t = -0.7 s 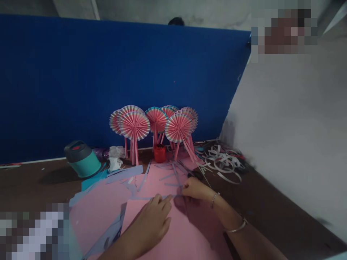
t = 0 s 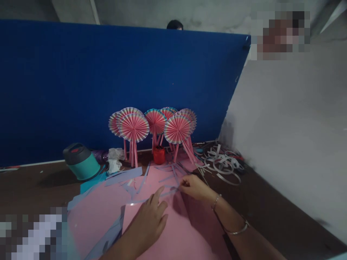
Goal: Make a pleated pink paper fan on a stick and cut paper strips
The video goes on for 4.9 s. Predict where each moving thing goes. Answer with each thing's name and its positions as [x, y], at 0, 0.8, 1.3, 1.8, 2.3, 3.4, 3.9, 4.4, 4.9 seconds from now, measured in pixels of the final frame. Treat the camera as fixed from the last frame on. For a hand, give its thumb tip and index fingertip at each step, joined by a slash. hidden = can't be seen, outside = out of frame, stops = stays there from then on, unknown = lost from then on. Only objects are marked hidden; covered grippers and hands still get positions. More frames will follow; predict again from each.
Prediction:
thin blue paper strip: [153, 196] [154, 194] [154, 194] [155, 194] [154, 193] [156, 191] [157, 191] [160, 193] [160, 193]
pink paper sheet: [167, 235] [162, 230] [162, 231] [163, 230] [162, 229] [163, 222] [165, 223] [170, 228] [164, 231]
left hand: [163, 215]/[168, 210] [153, 194]/[154, 198] [153, 195]/[155, 199] [153, 194]/[154, 198] [152, 192]/[152, 197] [156, 193]/[156, 191] [150, 195]/[155, 191] [167, 220]/[171, 219] [168, 219]/[172, 218]
right hand: [180, 188]/[182, 192] [179, 185]/[183, 187] [178, 187]/[180, 188] [181, 186]/[181, 187] [183, 175]/[185, 179] [177, 187]/[176, 183] [182, 187]/[181, 183] [197, 173]/[195, 174] [192, 176]/[192, 176]

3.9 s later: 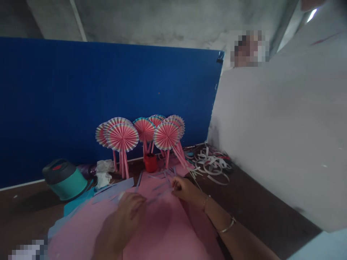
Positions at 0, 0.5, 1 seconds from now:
pink paper sheet: [158, 235] [164, 240] [157, 244]
left hand: [141, 207]/[146, 202] [160, 231]/[164, 230] [161, 230]/[165, 228]
right hand: [174, 194]/[173, 189] [188, 177]/[186, 178] [183, 181]/[184, 180]

